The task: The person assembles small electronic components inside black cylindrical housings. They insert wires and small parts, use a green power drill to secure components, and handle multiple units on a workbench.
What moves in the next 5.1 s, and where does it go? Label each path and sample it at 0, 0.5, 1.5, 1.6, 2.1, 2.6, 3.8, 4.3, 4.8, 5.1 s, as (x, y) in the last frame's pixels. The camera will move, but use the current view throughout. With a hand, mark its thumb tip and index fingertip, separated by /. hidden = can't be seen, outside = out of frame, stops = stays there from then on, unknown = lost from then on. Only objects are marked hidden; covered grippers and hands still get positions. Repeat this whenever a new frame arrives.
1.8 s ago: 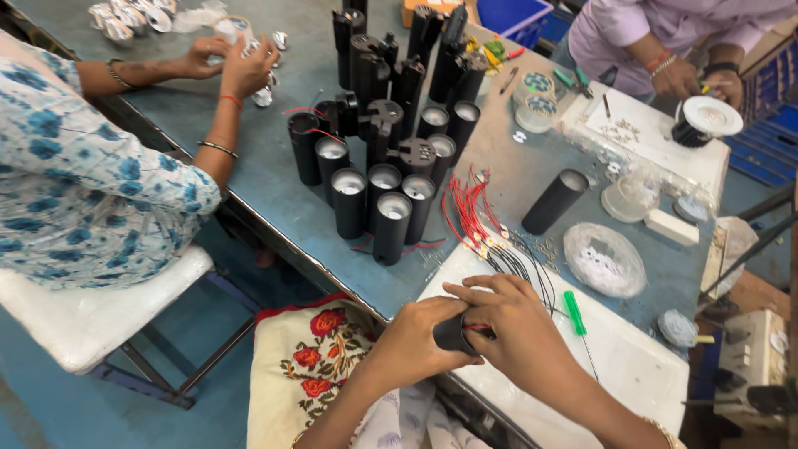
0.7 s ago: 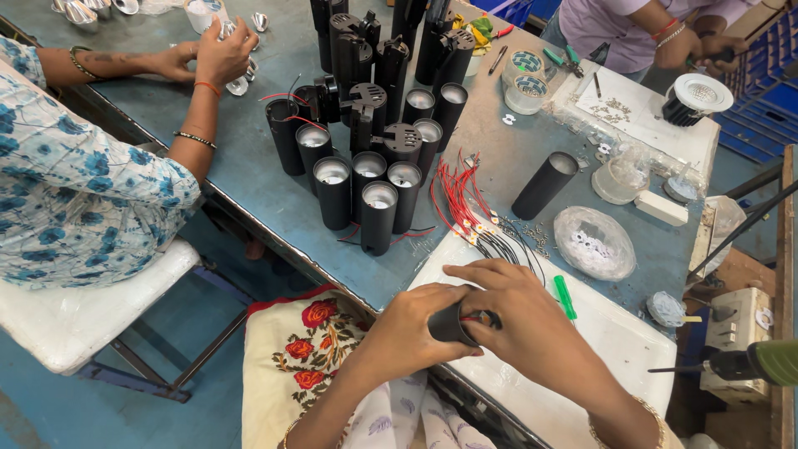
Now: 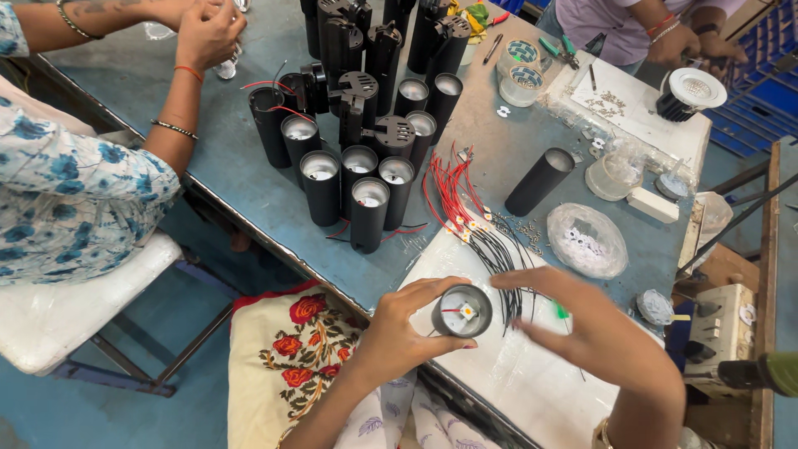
black cylindrical housing: (461, 313) (471, 339) (482, 353) (486, 352) (482, 355) (485, 358) (489, 352) (481, 355) (489, 368) (490, 367)
left hand: (471, 349)/(463, 282) (454, 349)/(468, 339) (457, 358)/(469, 344) (448, 369)/(460, 346) (448, 366)/(459, 348) (454, 361)/(468, 345) (449, 366)/(456, 347) (448, 368)/(454, 347) (458, 370)/(474, 345) (458, 369)/(468, 350)
right hand: (516, 332)/(501, 283) (458, 361)/(451, 316) (467, 376)/(460, 332) (465, 375)/(461, 330) (468, 377)/(459, 330) (467, 378)/(462, 333) (464, 375)/(459, 338) (467, 378)/(459, 343) (469, 385)/(463, 350) (469, 384)/(465, 349)

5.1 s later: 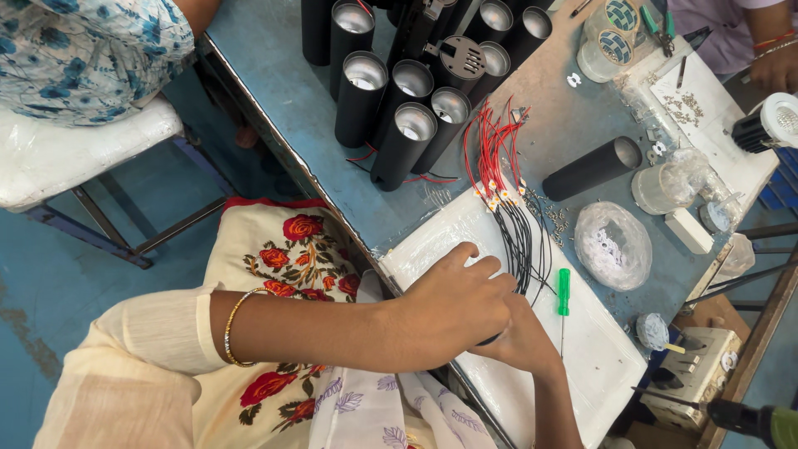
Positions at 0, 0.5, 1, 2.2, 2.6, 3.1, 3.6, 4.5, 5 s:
black cylindrical housing: (490, 337) (487, 349) hidden (479, 340) (510, 327) (499, 341) (496, 348) (484, 346) (478, 345)
left hand: (462, 330)/(478, 316) (459, 334)/(470, 324) (463, 333)/(480, 315) (460, 327)/(491, 313) (481, 355)/(486, 322) (458, 350)/(468, 326) (460, 355)/(466, 334) (462, 345)/(479, 318) (459, 332)/(472, 323)
right hand: (459, 346)/(464, 311) (463, 353)/(469, 299) (462, 352)/(465, 306) (458, 350)/(460, 307) (471, 354)/(481, 300) (467, 358)/(470, 311) (463, 351)/(458, 310) stops

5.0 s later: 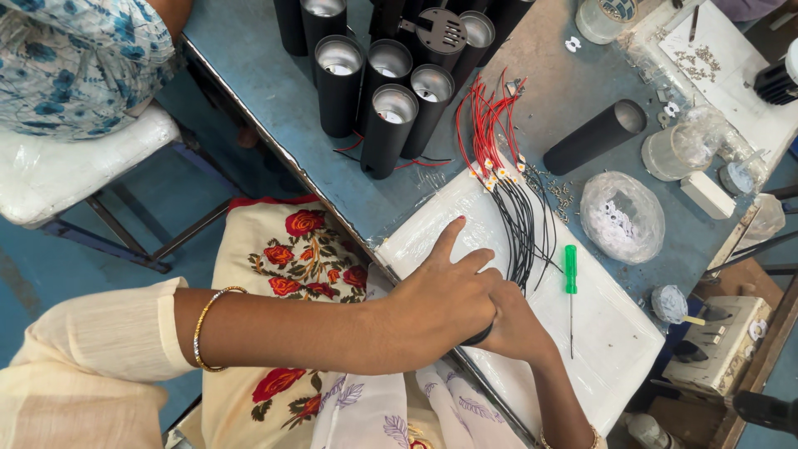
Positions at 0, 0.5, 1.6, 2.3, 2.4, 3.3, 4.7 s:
black cylindrical housing: (476, 334) (506, 318) (486, 335) (494, 348) (494, 349) (499, 347) (496, 321)
left hand: (453, 323)/(466, 313) (463, 357)/(482, 311) (472, 372)/(480, 330) (465, 346)/(483, 333) (470, 343)/(488, 331) (467, 342)/(481, 334) (485, 357)/(521, 283)
right hand: (454, 334)/(459, 294) (475, 344)/(483, 284) (467, 358)/(469, 294) (466, 348)/(465, 297) stops

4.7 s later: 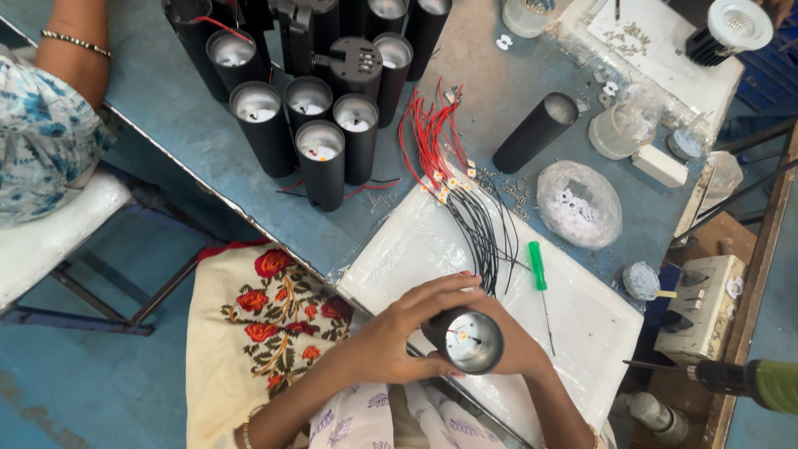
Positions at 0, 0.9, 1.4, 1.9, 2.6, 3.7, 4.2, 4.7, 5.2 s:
black cylindrical housing: (465, 338) (456, 318) (451, 312) (448, 315) (447, 317) (457, 336) (466, 338) (466, 336) (472, 340)
small white plastic LED holder: hidden (571, 209) (588, 203) (516, 289) (493, 332) (498, 333) (478, 333) (470, 338) (468, 346)
left hand: (455, 379)/(477, 299) (455, 349)/(469, 300) (453, 344)/(468, 297) (450, 344)/(463, 298) (452, 347)/(467, 301) (444, 359)/(472, 313) (451, 363)/(479, 313) (452, 366)/(479, 314) (461, 391)/(473, 301)
right hand: (443, 365)/(438, 314) (571, 210)/(577, 202) (585, 197)/(585, 194) (540, 288)/(526, 290) (508, 344)/(506, 331) (492, 349)/(509, 328) (488, 361)/(485, 318) (522, 348)/(519, 308) (445, 367)/(437, 313)

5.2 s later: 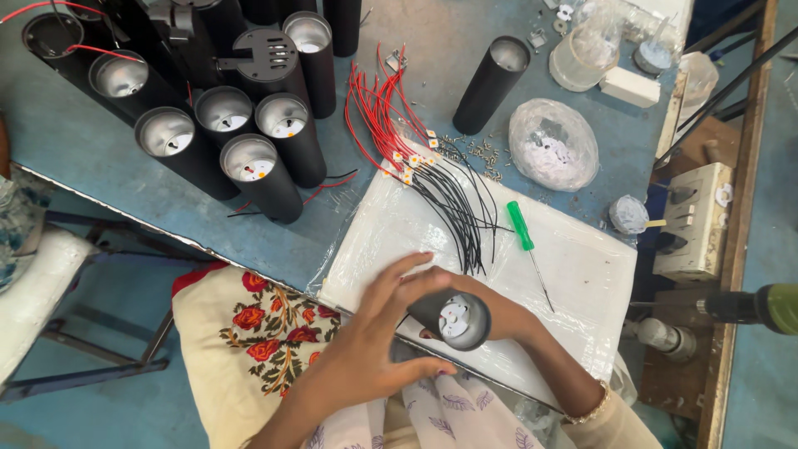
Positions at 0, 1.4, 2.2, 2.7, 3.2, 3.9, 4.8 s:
left hand: (446, 377)/(440, 282) (448, 339)/(457, 315) (429, 339)/(439, 312) (428, 364)/(437, 321) (417, 353)/(438, 321) (416, 353)/(437, 323) (423, 351)/(431, 325)

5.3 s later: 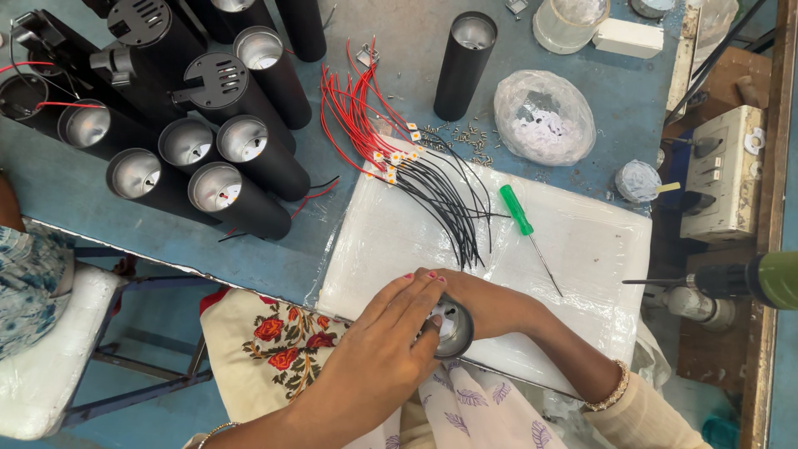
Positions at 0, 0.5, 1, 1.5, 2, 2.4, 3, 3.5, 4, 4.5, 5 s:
black cylindrical housing: (446, 327) (462, 346) (476, 331) (474, 327) (473, 325) (472, 322) (475, 324) stops
small white plastic LED holder: (444, 327) (459, 338) (468, 322) (465, 321) (464, 320) (463, 319) (467, 318) (467, 319) (465, 321) stops
green power drill: (753, 278) (753, 278) (753, 278) (753, 278) (753, 278) (753, 278) outside outside outside outside (792, 217)
left hand: (432, 366)/(428, 327) (445, 367)/(442, 340) (463, 370)/(457, 336) (457, 355)/(454, 329) (461, 360)/(452, 331) (459, 360)/(450, 331) (450, 358)/(450, 332) (453, 358)/(451, 335) (449, 359)/(448, 336) (446, 355)/(454, 328) (465, 369)/(456, 337)
right hand: (436, 345)/(409, 298) (452, 361)/(427, 314) (546, 277)/(540, 266) (594, 268)/(592, 253) (584, 263)/(582, 252) (592, 282)/(588, 271) (634, 307)/(629, 294) (645, 319)/(646, 305) (603, 299)/(597, 283) outside outside

